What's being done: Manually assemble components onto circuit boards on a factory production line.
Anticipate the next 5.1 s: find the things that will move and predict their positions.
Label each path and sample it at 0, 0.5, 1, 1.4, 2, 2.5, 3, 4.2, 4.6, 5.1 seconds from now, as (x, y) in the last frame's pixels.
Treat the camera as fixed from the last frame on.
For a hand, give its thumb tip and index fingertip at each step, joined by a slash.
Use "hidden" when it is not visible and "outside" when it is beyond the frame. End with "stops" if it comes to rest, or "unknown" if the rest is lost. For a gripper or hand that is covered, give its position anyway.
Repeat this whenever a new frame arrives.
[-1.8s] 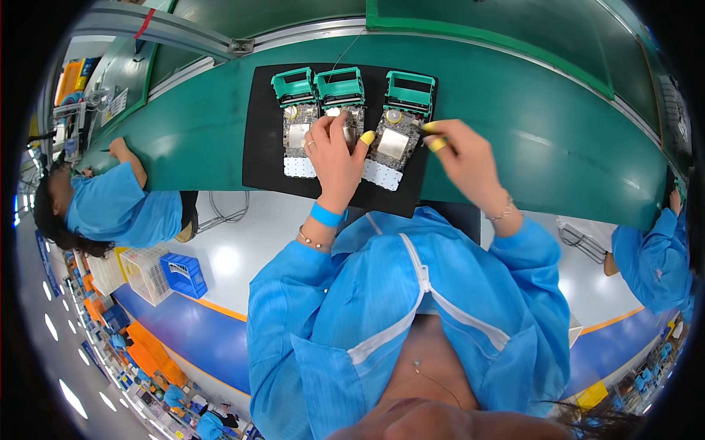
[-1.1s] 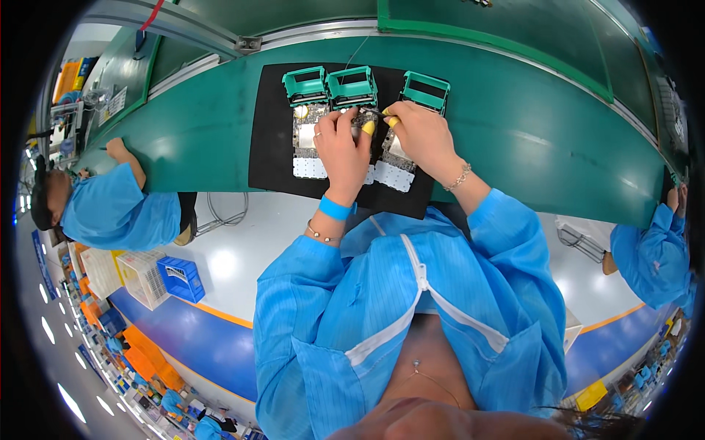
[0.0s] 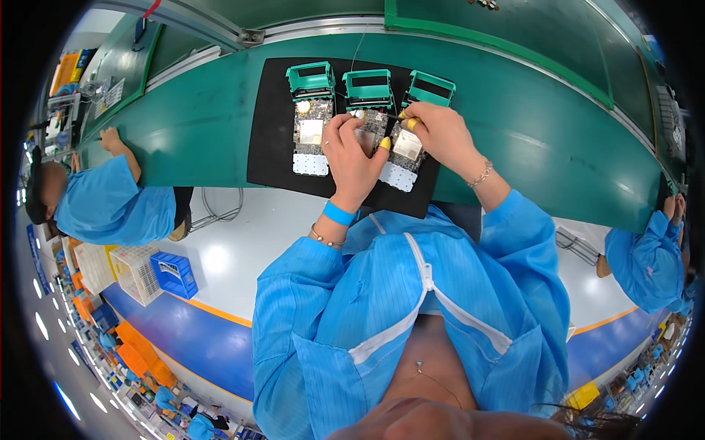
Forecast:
black tweezers: (394, 117) (397, 122) (344, 103) (341, 99) (346, 110) (342, 113) (340, 119) (349, 114) (380, 121) (420, 133)
left hand: (381, 144)/(360, 121) (381, 145)/(362, 121) (337, 123)/(314, 97) (338, 127)/(314, 97) (317, 127)/(313, 115) (317, 122)/(315, 114) (320, 122)/(320, 120) (332, 142)/(308, 115) (330, 136)/(304, 100) (313, 127)/(292, 95)
right hand: (411, 123)/(409, 118) (417, 136)/(409, 125) (357, 112)/(355, 100) (358, 104)/(357, 96) (352, 115)/(355, 109) (351, 120)/(354, 111) (348, 125)/(349, 119) (363, 128)/(359, 120) (441, 102)/(453, 85) (409, 104)/(428, 78)

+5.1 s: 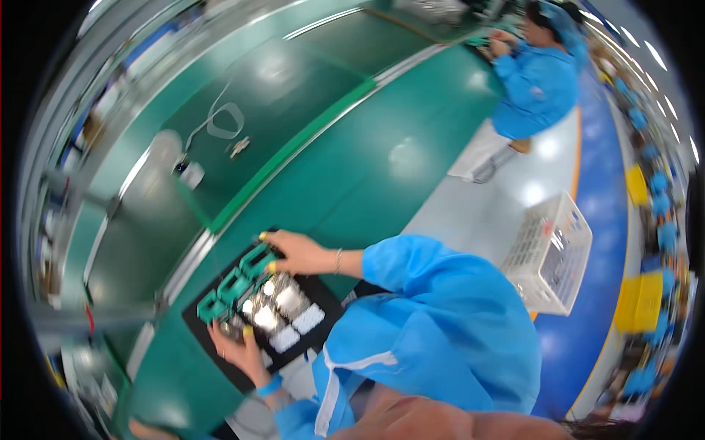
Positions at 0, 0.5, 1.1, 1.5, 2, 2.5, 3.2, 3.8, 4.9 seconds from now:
black tray with three circuit board assemblies: (262, 310) (276, 296) (371, 178) (392, 155) (384, 156) (385, 146) hidden hidden hidden
black tweezers: (294, 274) (321, 254) (360, 217) (347, 217) (353, 195) (362, 170) (273, 214) (212, 247) (215, 253)
left hand: (244, 330)/(213, 323) (228, 341)/(213, 340) (314, 238)/(303, 224) (309, 245)/(291, 226) (266, 300)/(251, 286) (248, 320)/(230, 309) (255, 310)/(238, 299) (259, 304)/(242, 293) unknown
right hand: (269, 267)/(263, 237) (324, 259)/(321, 251) (361, 224)/(357, 206) (354, 227)/(354, 205) (358, 200)/(354, 191) (363, 177)/(366, 163) (214, 294)/(211, 295) (210, 258)/(212, 259) (214, 260)/(212, 254)

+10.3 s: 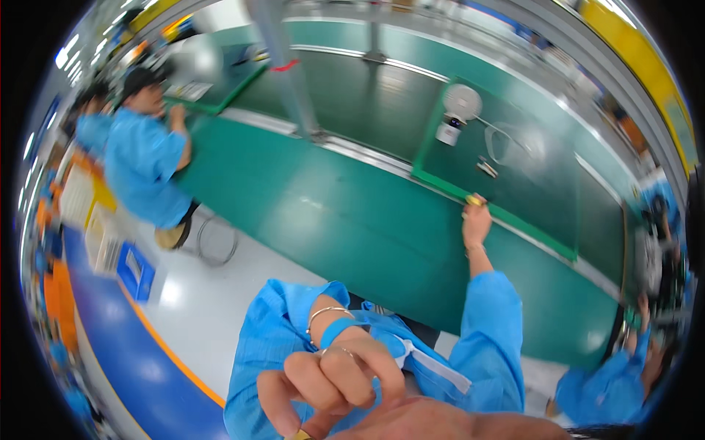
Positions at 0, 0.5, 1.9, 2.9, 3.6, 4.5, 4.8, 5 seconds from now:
black tweezers: (481, 202) (472, 200) (496, 202) (495, 200) (498, 204) (304, 205) (295, 226) (296, 223)
left hand: outside/(281, 434) (383, 368)/(465, 362) (214, 346)/(106, 267) (312, 173)/(293, 159) stops
right hand: (475, 200)/(471, 197) (469, 193)/(467, 200) (484, 200)/(481, 196) (484, 196)/(488, 198) (487, 199)/(490, 203) (293, 217)/(302, 208) (296, 237)/(289, 216) (300, 232)/(288, 214)

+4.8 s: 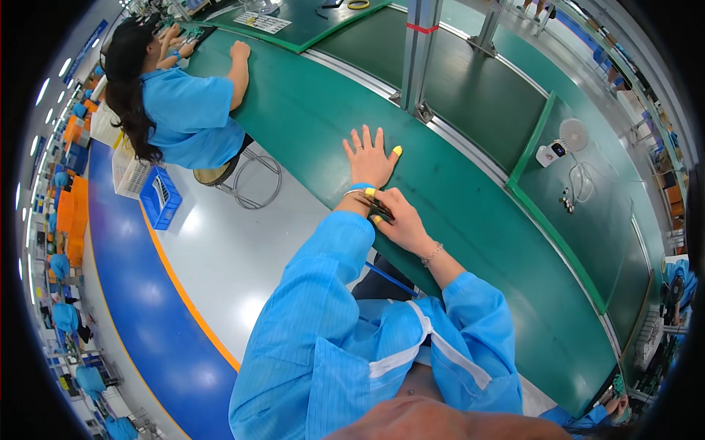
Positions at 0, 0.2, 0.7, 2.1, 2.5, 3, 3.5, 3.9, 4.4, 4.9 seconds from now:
black tweezers: (377, 206) (377, 202) (395, 198) (440, 222) (605, 368) (608, 394) (604, 378) (605, 384) (603, 414) (600, 397)
left hand: (396, 151)/(378, 129) (398, 152)/(381, 129) (400, 151)/(382, 128) (409, 173)/(405, 163) (399, 169)/(403, 155) (398, 170)/(402, 157) unknown
right hand: (375, 218)/(373, 194) (378, 212)/(372, 190) (386, 204)/(386, 200) (440, 207)/(407, 203) (603, 360)/(568, 417) (607, 408)/outside (584, 393)/outside (602, 389)/outside (613, 421)/outside (593, 397)/outside

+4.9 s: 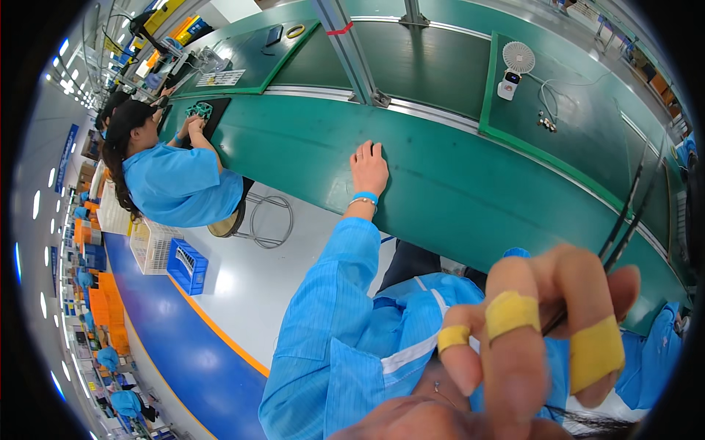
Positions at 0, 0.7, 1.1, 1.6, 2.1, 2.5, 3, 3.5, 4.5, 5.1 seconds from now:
black tweezers: (617, 244) (368, 263) (376, 317) (359, 287) (359, 292) (395, 235) (421, 182) (479, 159) (478, 161) (469, 164)
right hand: (611, 252)/(594, 357) (362, 273)/(350, 257) (378, 310)/(365, 303) (359, 297)/(346, 260) (354, 302)/(352, 279) (378, 256)/(385, 231) (410, 188)/(408, 185) (474, 167)/(465, 170) (473, 166)/(464, 170) (466, 168)/(461, 172)

